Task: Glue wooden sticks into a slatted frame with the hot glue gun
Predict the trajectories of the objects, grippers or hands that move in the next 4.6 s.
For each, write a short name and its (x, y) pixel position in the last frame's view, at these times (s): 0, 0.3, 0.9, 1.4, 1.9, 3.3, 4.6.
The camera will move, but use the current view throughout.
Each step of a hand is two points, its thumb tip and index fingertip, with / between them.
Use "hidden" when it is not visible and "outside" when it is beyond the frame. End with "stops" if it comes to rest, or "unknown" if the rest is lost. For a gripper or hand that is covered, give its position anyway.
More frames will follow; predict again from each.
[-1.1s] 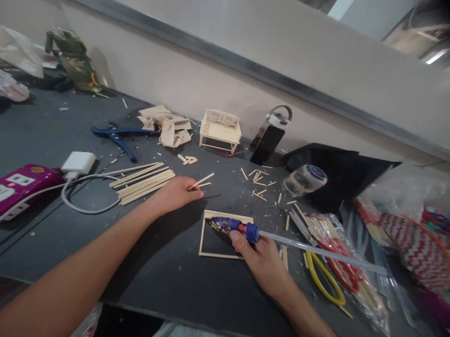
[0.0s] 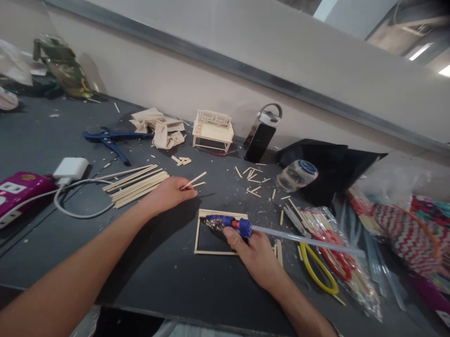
blue hot glue gun: (229, 225) (229, 225) (237, 225) (238, 225) (314, 252) (315, 269) (315, 269)
long thin wooden stick: (188, 184) (188, 185) (187, 184) (187, 185) (193, 178) (224, 220) (224, 223)
left hand: (199, 193)/(190, 198) (198, 192)/(190, 198) (199, 193)/(190, 197) (199, 193)/(189, 197) (197, 179)/(198, 188) (191, 215)/(192, 217) (196, 222)/(195, 225)
right hand: (227, 227)/(224, 239) (227, 228)/(223, 237) (234, 228)/(225, 234) (234, 230)/(229, 242) (304, 265)/(307, 252) (250, 223)/(249, 229) (250, 223)/(250, 230)

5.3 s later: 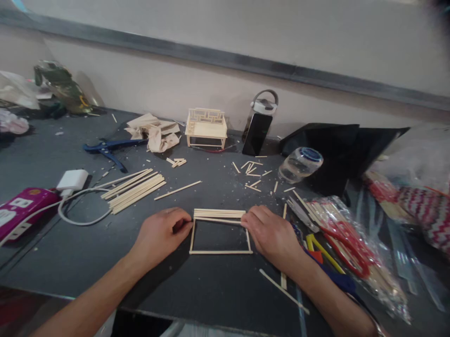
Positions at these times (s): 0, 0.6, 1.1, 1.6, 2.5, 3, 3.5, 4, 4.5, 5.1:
long thin wooden stick: (219, 221) (218, 220) (217, 218) (219, 218) (230, 219) (233, 218) (228, 217) (220, 217) stops
left hand: (189, 223)/(189, 225) (189, 223)/(190, 224) (190, 222)/(189, 222) (193, 218)/(191, 220) (226, 218)/(229, 216) (226, 215)/(228, 217) (225, 208)/(225, 202) (190, 204)/(189, 207) (187, 205)/(190, 206) (207, 217)/(210, 207)
right hand: (243, 220)/(246, 226) (242, 220)/(244, 225) (245, 219)/(245, 225) (249, 219)/(249, 217) (251, 224)/(250, 216) (251, 223)/(249, 218) (252, 222)/(250, 217) (250, 219)/(247, 214) (250, 220)/(242, 215) (260, 212)/(252, 205)

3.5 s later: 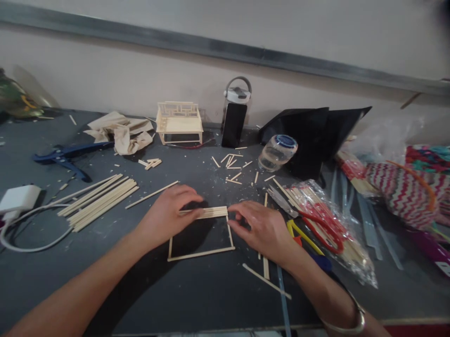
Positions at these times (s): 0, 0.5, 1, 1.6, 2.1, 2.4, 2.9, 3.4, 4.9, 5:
long thin wooden stick: (208, 216) (200, 218) (200, 218) (200, 218) (202, 217) (201, 217) (201, 217) (201, 218) (196, 220) (196, 220)
left hand: (203, 209)/(203, 202) (163, 209)/(165, 213) (163, 210)/(167, 211) (184, 221)/(188, 209) (187, 219)/(188, 211) (186, 219)/(188, 212) (186, 220)/(189, 212) (186, 218)/(186, 208) (160, 230)/(171, 224) (161, 230)/(171, 224)
right hand: (232, 219)/(230, 213) (230, 215)/(227, 211) (229, 217)/(222, 213) (239, 207)/(231, 201) (220, 218)/(217, 204) (220, 216)/(218, 209) (219, 214)/(219, 214) (220, 213)/(218, 212) (221, 223)/(212, 215) (218, 223)/(209, 214)

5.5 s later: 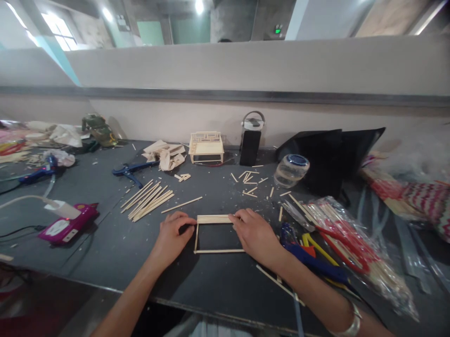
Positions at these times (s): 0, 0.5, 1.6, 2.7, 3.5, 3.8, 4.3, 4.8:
left hand: (192, 227)/(198, 224) (191, 227)/(197, 226) (194, 228)/(200, 227) (195, 225)/(197, 227) (190, 224)/(193, 225) (203, 223)/(203, 221) (213, 224)/(212, 219) (214, 228)/(212, 221)

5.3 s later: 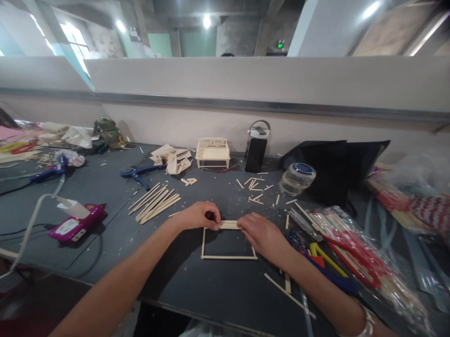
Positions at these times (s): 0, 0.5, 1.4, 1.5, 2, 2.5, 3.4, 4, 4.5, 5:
left hand: (221, 230)/(219, 225) (220, 230)/(219, 226) (202, 218)/(201, 221) (200, 220)/(200, 223) (200, 225)/(197, 239) (234, 283)/(245, 282) (201, 228)/(204, 233) (202, 228)/(206, 230) stops
right hand: (243, 228)/(240, 230) (243, 227)/(241, 233) (244, 228)/(241, 231) (245, 226)/(242, 229) (284, 243)/(292, 260) (255, 308)/(247, 304) (257, 227)/(251, 231) stops

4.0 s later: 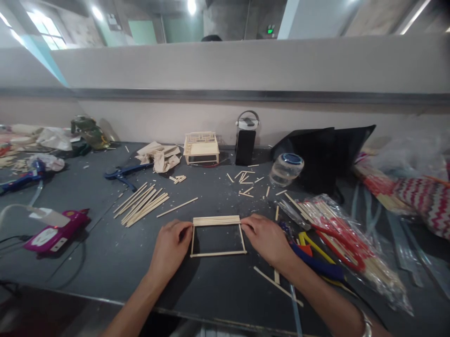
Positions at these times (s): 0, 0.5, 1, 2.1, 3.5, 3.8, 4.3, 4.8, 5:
blue hot glue gun: (307, 256) (307, 256) (307, 256) (307, 256) (307, 256) (307, 256) (297, 255) (308, 218) (262, 218)
left hand: (190, 227)/(196, 228) (190, 228)/(196, 229) (192, 228)/(196, 229) (193, 229)/(197, 229) (215, 223)/(221, 224) (215, 224)/(219, 221) (186, 248)/(187, 239) (197, 259)/(196, 247) (195, 258)/(196, 248)
right hand: (245, 223)/(241, 228) (244, 223)/(240, 229) (245, 221)/(241, 227) (248, 221)/(246, 223) (234, 222)/(234, 228) (249, 220)/(245, 213) (310, 266)/(298, 241) (309, 233)/(299, 241) (262, 232)/(255, 234)

